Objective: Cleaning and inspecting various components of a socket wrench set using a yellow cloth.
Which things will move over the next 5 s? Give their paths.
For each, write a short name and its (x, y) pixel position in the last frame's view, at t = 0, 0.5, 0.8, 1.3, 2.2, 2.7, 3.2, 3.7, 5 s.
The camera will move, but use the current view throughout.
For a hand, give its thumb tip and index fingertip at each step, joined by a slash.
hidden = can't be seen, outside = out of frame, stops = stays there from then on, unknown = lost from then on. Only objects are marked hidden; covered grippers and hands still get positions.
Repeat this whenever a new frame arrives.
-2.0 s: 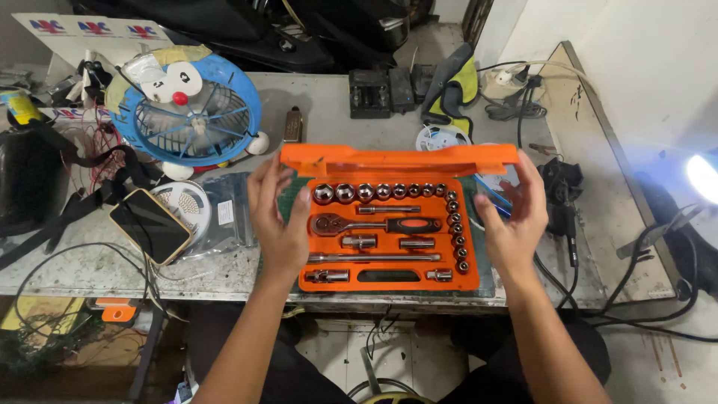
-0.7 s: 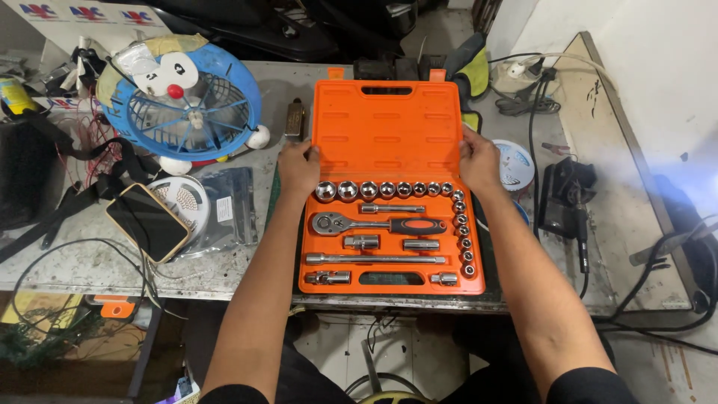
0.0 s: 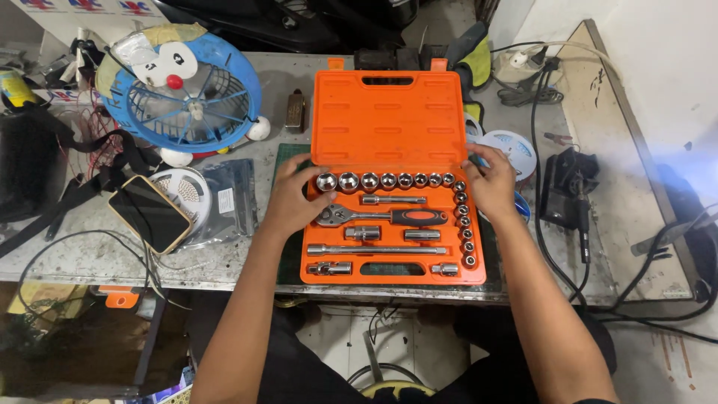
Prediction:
yellow cloth: hidden (121, 278) (122, 266) (174, 218) (441, 146) (408, 147) (423, 147) (435, 138) (463, 156)
large chrome socket: (326, 182) (326, 182) (326, 182) (326, 182) (327, 182) (327, 182) (327, 180) (323, 167) (351, 155)
left hand: (332, 197)/(324, 174) (302, 181)/(295, 169) (146, 248)/(103, 245) (161, 202)/(162, 209) (347, 167)/(343, 153) (334, 194)/(326, 188) (334, 178)/(324, 179) (315, 147)/(319, 151) (370, 165)/(358, 140)
right hand: (467, 161)/(467, 145) (470, 171)/(471, 159) (470, 162)/(480, 138) (450, 148)/(444, 142) (457, 143)/(469, 129) (419, 172)/(423, 151) (433, 160)/(445, 146) (444, 142)/(457, 139) (477, 149)/(501, 170)

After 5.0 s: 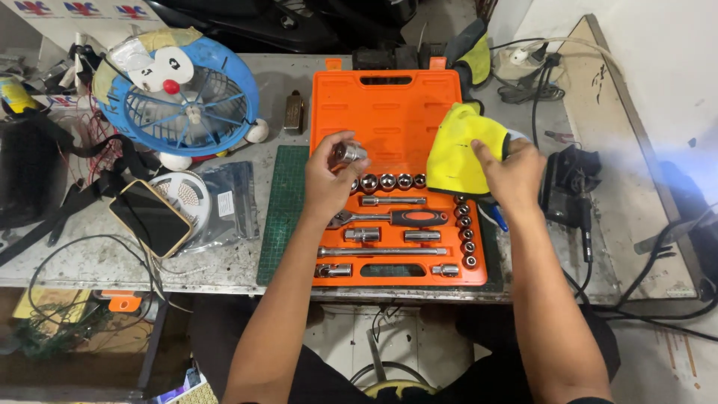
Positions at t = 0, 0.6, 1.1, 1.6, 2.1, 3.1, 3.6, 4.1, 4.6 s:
yellow cloth: (463, 151) (483, 171) (418, 115) (420, 121) stops
large chrome socket: (349, 153) (305, 165) (290, 177) (296, 181) stops
large chrome socket: (347, 184) (347, 184) (347, 184) (347, 184) (351, 184) (292, 165) (294, 167) (297, 160) (297, 160)
large chrome socket: (369, 183) (369, 183) (369, 183) (369, 183) (369, 183) (369, 183) (369, 183) (365, 184) (337, 173)
left hand: (368, 163)/(355, 138) (321, 173)/(308, 154) (300, 186)/(286, 162) (362, 195)/(351, 168) (357, 193)/(353, 170) (303, 168)/(296, 152) (310, 189)/(292, 156) (377, 193)/(366, 173) (352, 174)/(342, 164)
right hand: (478, 145)/(502, 165) (492, 142)/(512, 144) (438, 99)/(461, 85) (456, 150)/(475, 128) (489, 196)/(500, 186) (479, 199)/(484, 191) (369, 201)/(368, 172) (386, 199)/(385, 177) (385, 193)/(388, 175)

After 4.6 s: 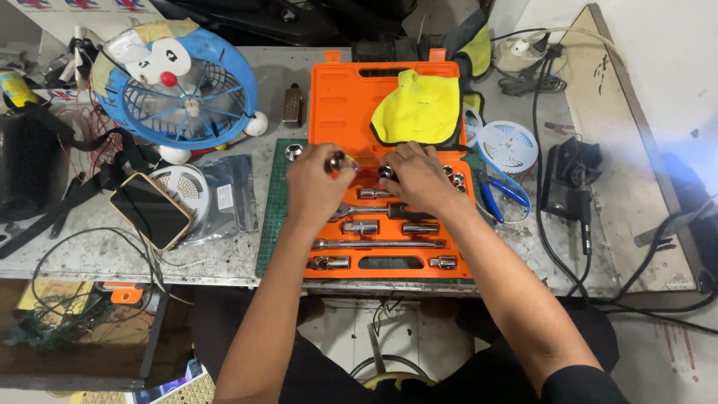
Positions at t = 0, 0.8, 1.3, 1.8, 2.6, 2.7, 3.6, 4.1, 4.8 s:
large chrome socket: (334, 164) (288, 193) (293, 195) stops
medium chrome socket: (386, 172) (332, 177) (276, 208) (294, 215) stops
medium chrome socket: (404, 174) (404, 174) (404, 174) (404, 174) (410, 169) (409, 168) (285, 218) (283, 231) (294, 234)
medium chrome socket: (415, 172) (415, 172) (415, 172) (415, 172) (437, 166) (435, 168) (357, 168) (281, 205) (281, 237)
left hand: (349, 165)/(339, 155) (303, 202)/(283, 176) (290, 214)/(275, 196) (300, 210)/(289, 182) (414, 178)/(406, 170) (415, 176)/(407, 165) (297, 222)/(288, 210) (294, 236)/(278, 226) (289, 243)/(277, 230)
right hand: (383, 184)/(386, 166) (331, 192)/(325, 167) (345, 194)/(341, 168) (428, 185)/(420, 159) (426, 181)/(429, 163) (426, 182)/(429, 162) (353, 179)/(363, 163) (285, 216)/(287, 198) (297, 245)/(294, 220)

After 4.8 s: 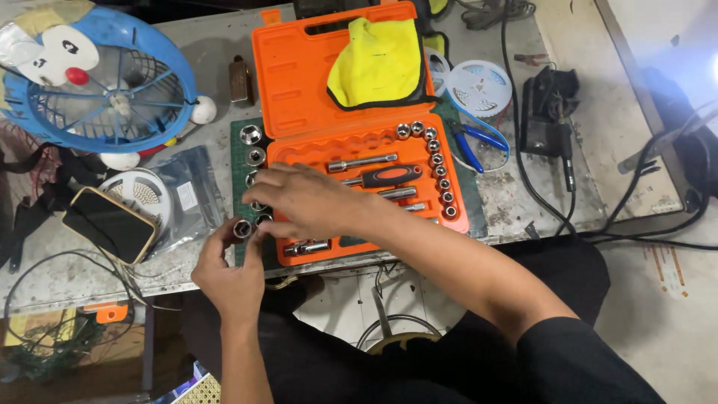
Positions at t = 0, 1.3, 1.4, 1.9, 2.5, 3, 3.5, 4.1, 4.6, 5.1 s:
medium chrome socket: (242, 229) (259, 239) stops
medium chrome socket: (403, 131) (393, 127) (369, 131) (226, 228) (240, 232) (244, 230) (245, 233) (256, 251) (262, 253) (267, 255)
medium chrome socket: (417, 128) hidden hidden hidden hidden hidden hidden hidden hidden (252, 249)
left hand: (257, 231)/(240, 219) (383, 142)/(368, 102) (373, 143)/(363, 102) (242, 233)/(217, 203) (259, 251)/(233, 239) (268, 237)/(241, 220) (257, 246)/(235, 222) (270, 263)/(247, 239) (248, 258)/(232, 243) (256, 262)/(244, 246)
right hand: (263, 234)/(255, 207) (402, 135)/(387, 116) (384, 144)/(363, 119) (267, 177)/(229, 147) (263, 189)/(236, 167) (268, 196)/(242, 173) (270, 200)/(240, 172) (256, 223)/(227, 204) (243, 262)/(203, 243) (254, 237)/(236, 214)

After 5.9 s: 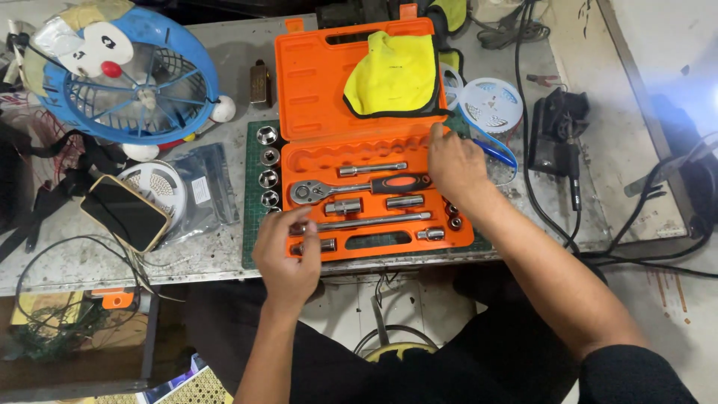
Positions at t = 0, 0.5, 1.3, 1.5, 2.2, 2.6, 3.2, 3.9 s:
small chrome socket: hidden hidden (227, 131) (237, 125) (247, 129) stops
small chrome socket: hidden hidden (225, 139) (233, 134) (238, 150) (241, 161) (247, 136) (243, 135)
left hand: (306, 223)/(305, 209) (417, 170)/(383, 108) (241, 127)/(235, 115) (249, 129)/(243, 116) (256, 137)/(244, 122) (250, 168)/(245, 155) (252, 151)/(234, 119) (367, 169)/(365, 158)
right hand: (441, 149)/(444, 138) (388, 133)/(401, 128) (460, 135)/(456, 120) (471, 156)/(467, 146) (472, 169)/(472, 156) (481, 169)/(480, 159) (480, 171)/(480, 159) (433, 183)/(436, 167)

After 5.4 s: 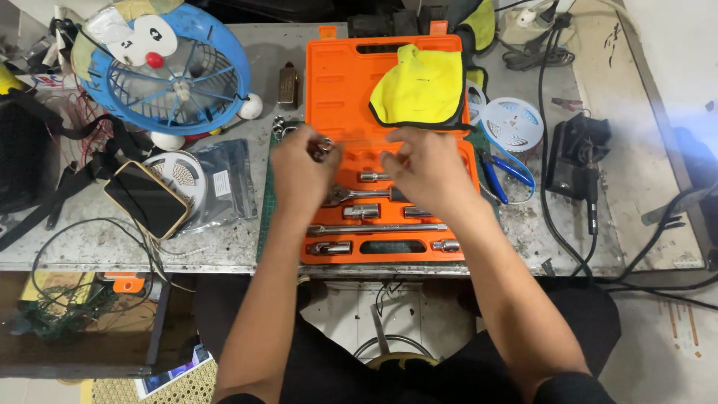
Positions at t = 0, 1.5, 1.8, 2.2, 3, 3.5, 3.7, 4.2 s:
small chrome socket: (324, 145) (274, 143) stops
small chrome socket: (317, 154) (278, 152) stops
small chrome socket: (471, 212) (471, 212) (453, 202) (432, 191) (386, 167) (266, 149) (260, 158) (272, 164)
small chrome socket: (473, 225) (473, 225) (468, 216) (464, 208) (345, 180) (262, 161) (245, 171) (260, 178)
left hand: (339, 149)/(324, 149) (270, 138)/(255, 133) (344, 160)/(339, 155) (428, 210)/(424, 195) (386, 176)/(384, 162) (286, 143)/(279, 137) (273, 162)/(256, 159) (283, 170)/(267, 164)
right hand: (385, 158)/(391, 138) (472, 236)/(468, 202) (468, 225)/(476, 214) (462, 209)/(476, 207) (384, 170)/(401, 170) (383, 177)/(396, 151) (481, 190)/(483, 181) (516, 216)/(515, 210)

